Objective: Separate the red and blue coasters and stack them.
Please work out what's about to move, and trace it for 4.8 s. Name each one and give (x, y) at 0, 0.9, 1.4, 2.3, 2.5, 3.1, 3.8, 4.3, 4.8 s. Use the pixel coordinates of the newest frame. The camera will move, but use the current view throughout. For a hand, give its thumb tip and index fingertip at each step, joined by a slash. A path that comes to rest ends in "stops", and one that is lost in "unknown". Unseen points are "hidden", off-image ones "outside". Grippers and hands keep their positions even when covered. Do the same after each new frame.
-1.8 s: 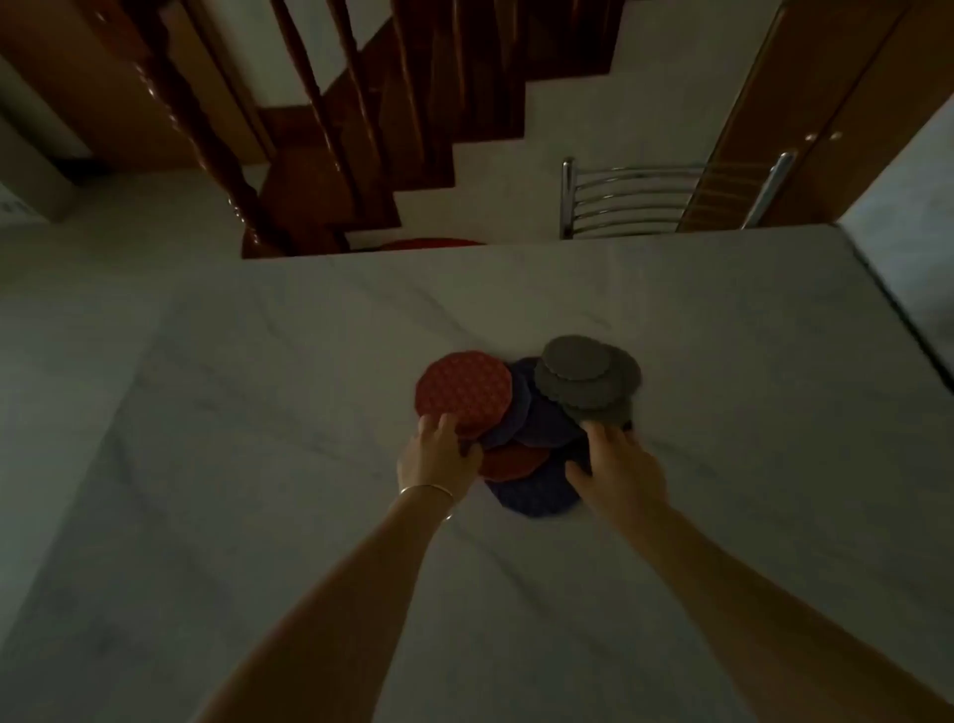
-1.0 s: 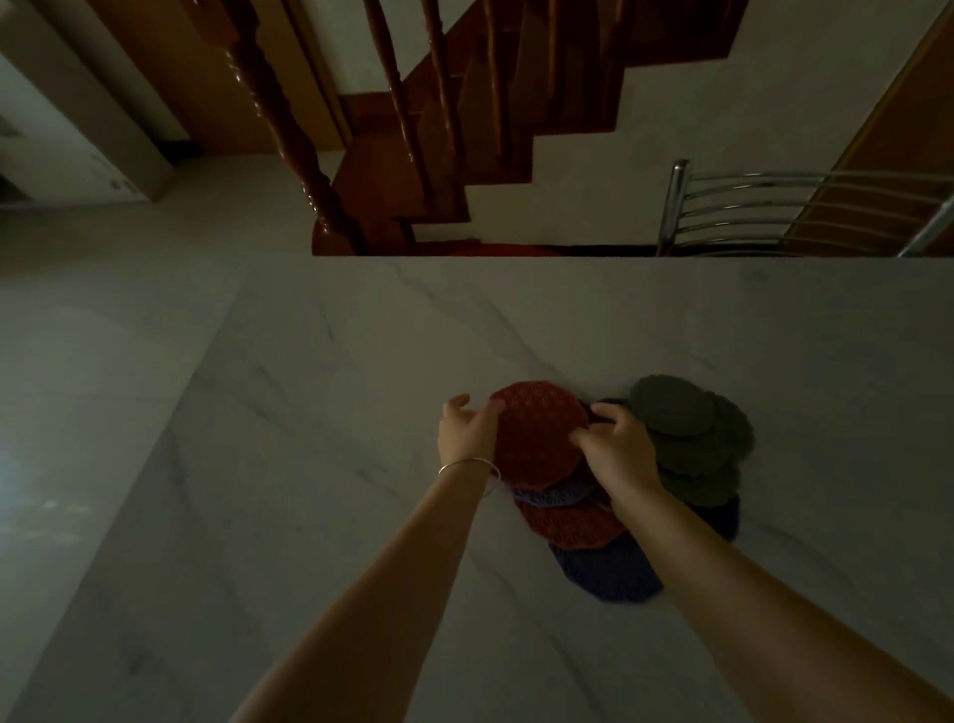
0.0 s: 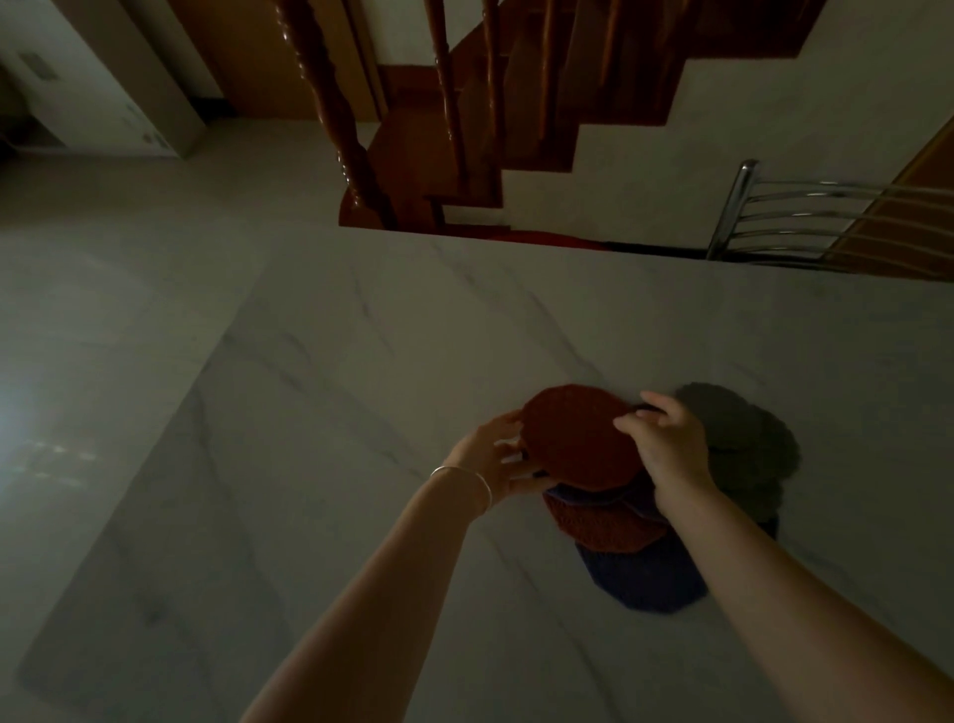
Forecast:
red polygonal coaster: (581, 437) (453, 499) (460, 554) hidden hidden hidden hidden hidden hidden
blue polygonal coaster: (596, 493) (559, 459) (429, 498) (451, 514) (452, 514) hidden hidden hidden hidden
blue polygonal coaster: (642, 426) (642, 426) (642, 426) (640, 434) (592, 404) (466, 490) (467, 499) (468, 497) hidden
red polygonal coaster: (605, 523) (605, 523) (605, 523) (605, 523) (605, 523) (605, 523) (596, 487) (605, 460) (465, 495)
left hand: (529, 432)/(539, 418) (408, 525)/(413, 496) (402, 492)/(414, 498) (416, 511)/(416, 494) (413, 502)/(418, 496) (415, 499)/(424, 493) (418, 515)/(419, 495) (417, 510)/(420, 492) (419, 490)/(424, 490)
right hand: (616, 416)/(636, 392) (582, 455)/(623, 422) (502, 459)/(500, 439) (628, 471)/(628, 430) (606, 444)/(602, 410) (483, 584)/(444, 540) (592, 511)/(597, 458) (595, 522)/(590, 483) (495, 600)/(453, 545)

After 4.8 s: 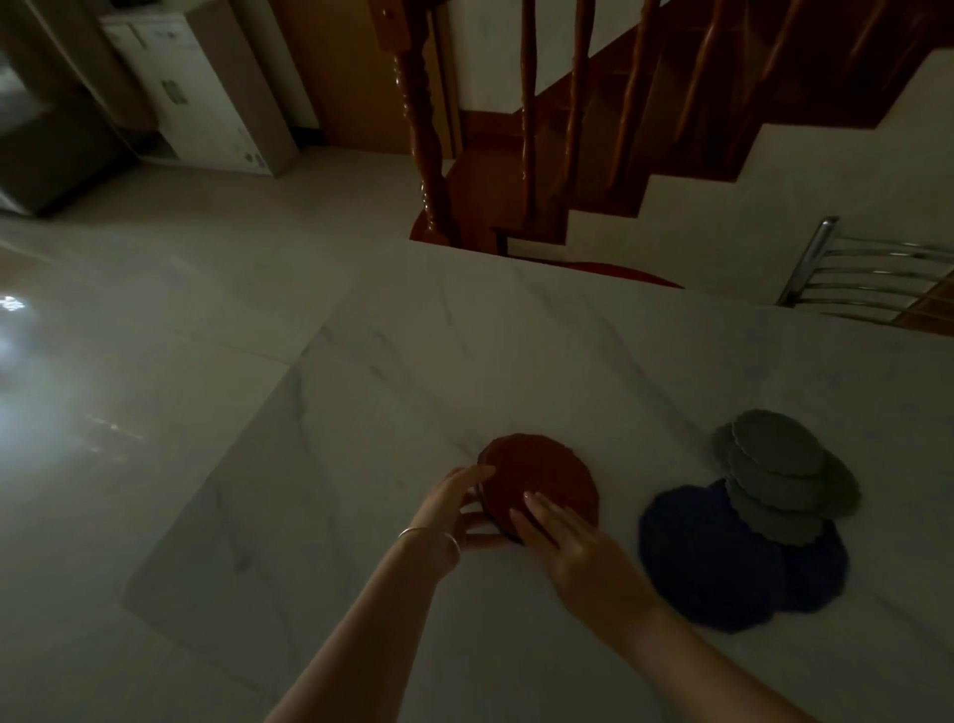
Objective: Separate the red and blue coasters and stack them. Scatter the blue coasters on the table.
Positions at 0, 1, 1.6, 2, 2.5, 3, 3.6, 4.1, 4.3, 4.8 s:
red polygonal coaster: (538, 489) (571, 503) (608, 511) (632, 515) (646, 521) hidden hidden hidden hidden hidden
blue polygonal coaster: (711, 556) (708, 467) (538, 492) (548, 498) (556, 499) (518, 506) (500, 470) hidden hidden hidden
blue polygonal coaster: (809, 571) (809, 571) (809, 571) (809, 571) (815, 552) (579, 479) (560, 496) (830, 564) outside hidden
left hand: (499, 478)/(500, 480) (497, 497)/(500, 493) (495, 500)/(498, 488) (495, 502)/(498, 490) (497, 498)/(501, 484) (496, 479)/(505, 483) (514, 507)/(504, 480) (687, 528)/(689, 493) (858, 609)/(859, 568) outside
right hand: (560, 591)/(525, 532) (694, 480)/(687, 471) (553, 568)/(537, 532) (708, 578)/(725, 524) (770, 631)/(759, 591) (588, 570)/(569, 517) (571, 534)/(562, 493) (814, 556)/(832, 506) outside outside

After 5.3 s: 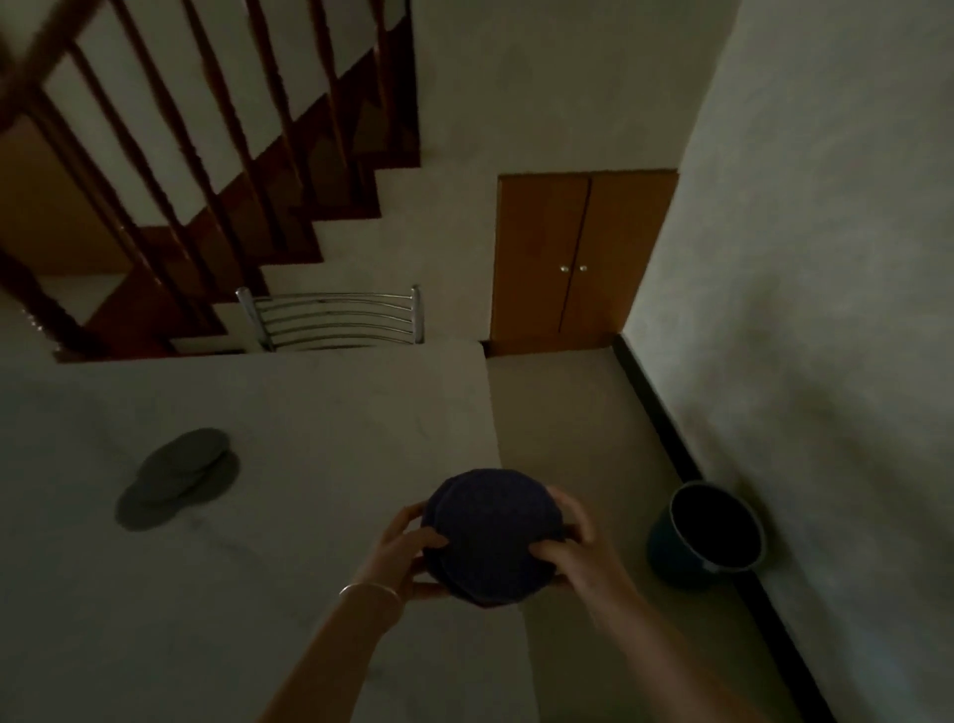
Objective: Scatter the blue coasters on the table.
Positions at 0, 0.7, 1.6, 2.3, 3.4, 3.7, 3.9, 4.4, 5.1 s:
red polygonal coaster: hidden hidden hidden hidden hidden hidden (146, 675) (104, 667) hidden
blue polygonal coaster: hidden hidden (365, 608) (369, 656) (289, 676) (257, 682) (274, 659) (227, 644) (237, 688)
blue polygonal coaster: (495, 535) (381, 503) (398, 505) (415, 492) (422, 488) stops
left hand: (446, 544)/(444, 509) (361, 549)/(329, 535) (364, 646)/(332, 649) (367, 708)/(331, 719) outside/(210, 710) outside/(170, 706) (183, 711)/(180, 675) (76, 688)/(102, 651) outside
right hand: (527, 544)/(538, 492) (404, 479)/(380, 450) (413, 469)/(412, 456) (442, 459)/(437, 451) (306, 641)/(307, 599) (272, 653)/(273, 597) (289, 624)/(308, 583) (248, 629)/(262, 621) outside/(279, 693)

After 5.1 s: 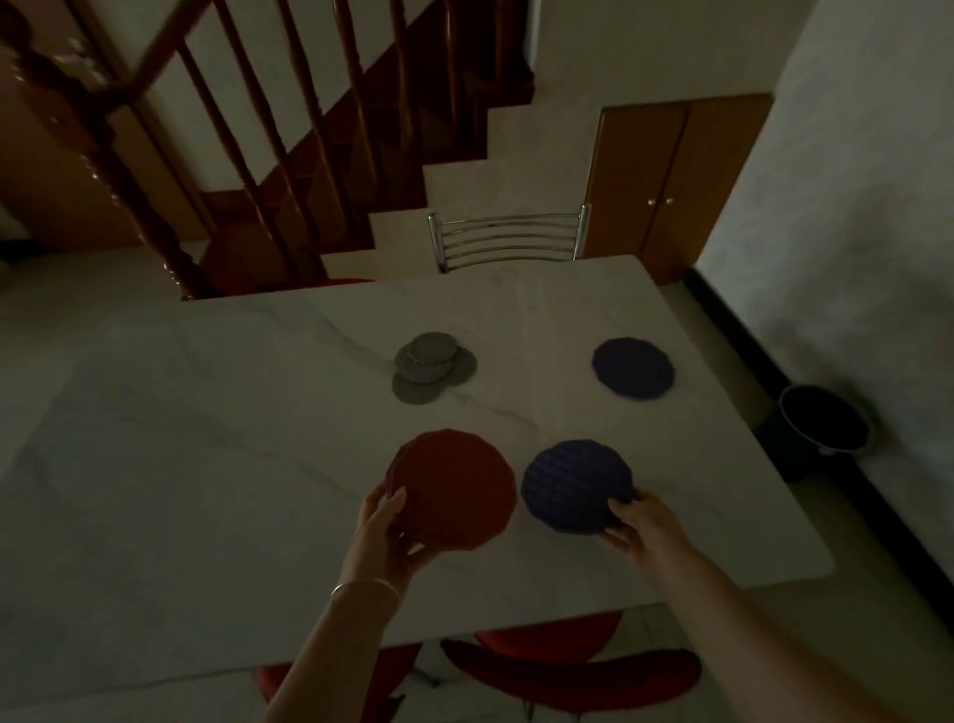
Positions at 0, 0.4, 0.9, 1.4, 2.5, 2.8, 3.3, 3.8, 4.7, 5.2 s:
blue polygonal coaster: hidden hidden hidden hidden (99, 524) (83, 534) (109, 530) (117, 501) outside (121, 447)
red polygonal coaster: (452, 489) (460, 494) (465, 497) (466, 474) (254, 536) (245, 529) (240, 542) stops
blue polygonal coaster: (578, 486) (566, 502) (538, 506) stops
left hand: (413, 493)/(408, 475) (423, 497)/(415, 479) (430, 499)/(420, 481) (431, 476)/(420, 462) (3, 548)/(24, 520) outside/(9, 529) (22, 551)/(41, 525) (2, 518)/(44, 492) outside outside
right hand: (605, 504)/(609, 489) (596, 513)/(594, 496) (589, 519)/(587, 490) (502, 457)/(512, 446) (259, 551)/(270, 537) (246, 546)/(264, 529) (278, 546)/(294, 541) (131, 485)/(142, 481) outside (88, 466)/(111, 459)

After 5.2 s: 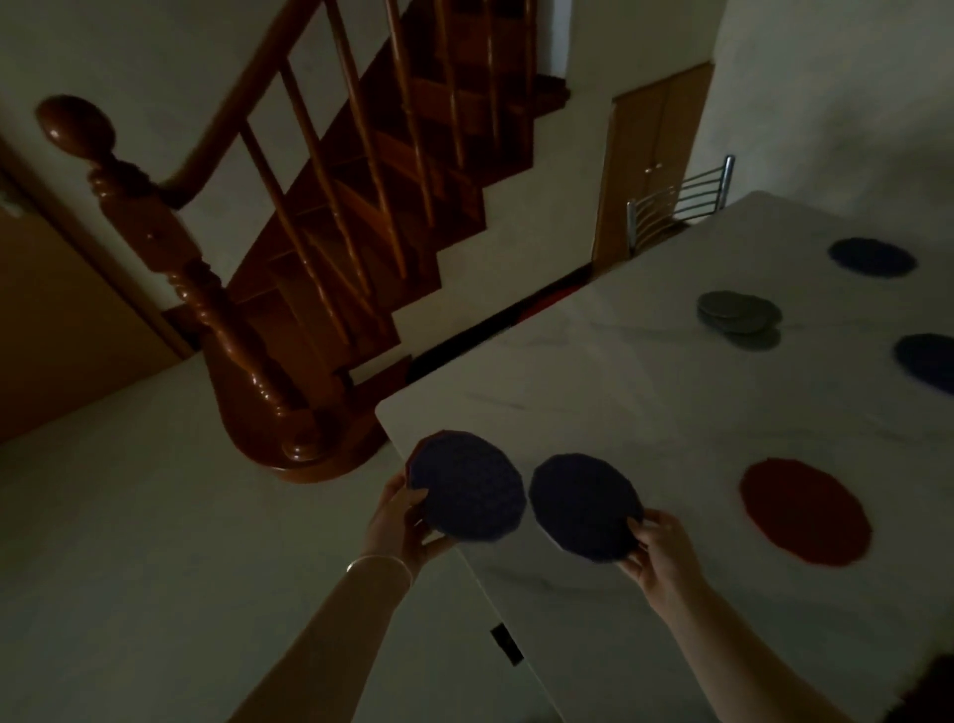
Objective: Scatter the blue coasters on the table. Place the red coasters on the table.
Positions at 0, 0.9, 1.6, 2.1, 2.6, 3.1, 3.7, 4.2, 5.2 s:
red polygonal coaster: hidden hidden hidden hidden (515, 297) (589, 283) (668, 296) (643, 319) (698, 269)
blue polygonal coaster: (467, 486) (512, 446) (552, 464) (539, 369) (545, 336) (596, 365) (583, 361) stops
blue polygonal coaster: (586, 507) (560, 518) (552, 520) stops
left hand: (433, 492)/(426, 468) (477, 427)/(491, 406) (513, 436)/(526, 415) (495, 335)/(507, 322) (494, 268)/(508, 265) (566, 253)/(584, 251) (666, 264)/(682, 268) (650, 290)/(665, 295) (706, 235)/(720, 239)
right hand: (623, 525)/(618, 513) (574, 556)/(590, 537) (583, 479)/(583, 487) (558, 373)/(570, 379) (546, 334)/(547, 333) (588, 357)/(607, 369) (568, 355)/(580, 369) (563, 346)/(571, 360) (675, 278)/(685, 284)

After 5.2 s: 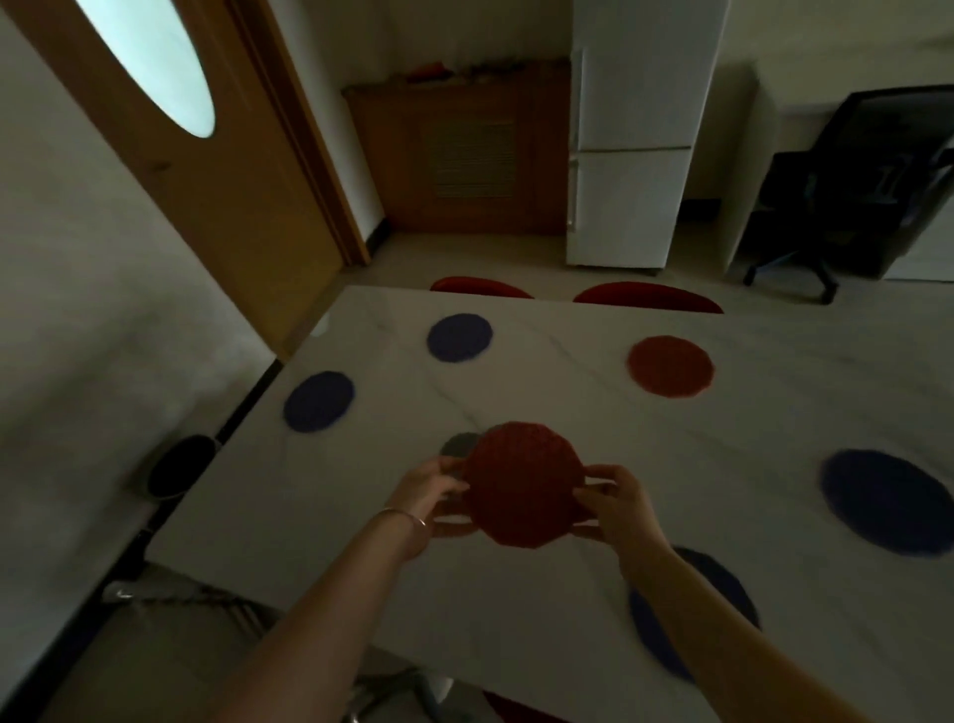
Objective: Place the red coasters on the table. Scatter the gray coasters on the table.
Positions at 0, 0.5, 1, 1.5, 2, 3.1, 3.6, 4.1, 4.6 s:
red polygonal coaster: (523, 484) (395, 507) (383, 524) stops
bunch of gray scalloped coasters: (459, 444) (459, 444) (459, 444) (459, 444) (459, 444) (486, 462) stops
left hand: (467, 492)/(476, 468) (352, 485)/(358, 476) (331, 503)/(346, 498) (330, 497)/(344, 495) (415, 467)/(424, 456) (453, 459)/(449, 439) (452, 464)/(451, 456) (460, 464)/(455, 459) (470, 462)/(465, 451)
right hand: (576, 493)/(581, 477) (433, 517)/(441, 503) (422, 533)/(425, 519) (427, 527)/(433, 524) (507, 491)/(526, 491) (495, 480)/(508, 467) (494, 456)/(507, 437) (498, 451)/(509, 446) (494, 464)/(507, 443)

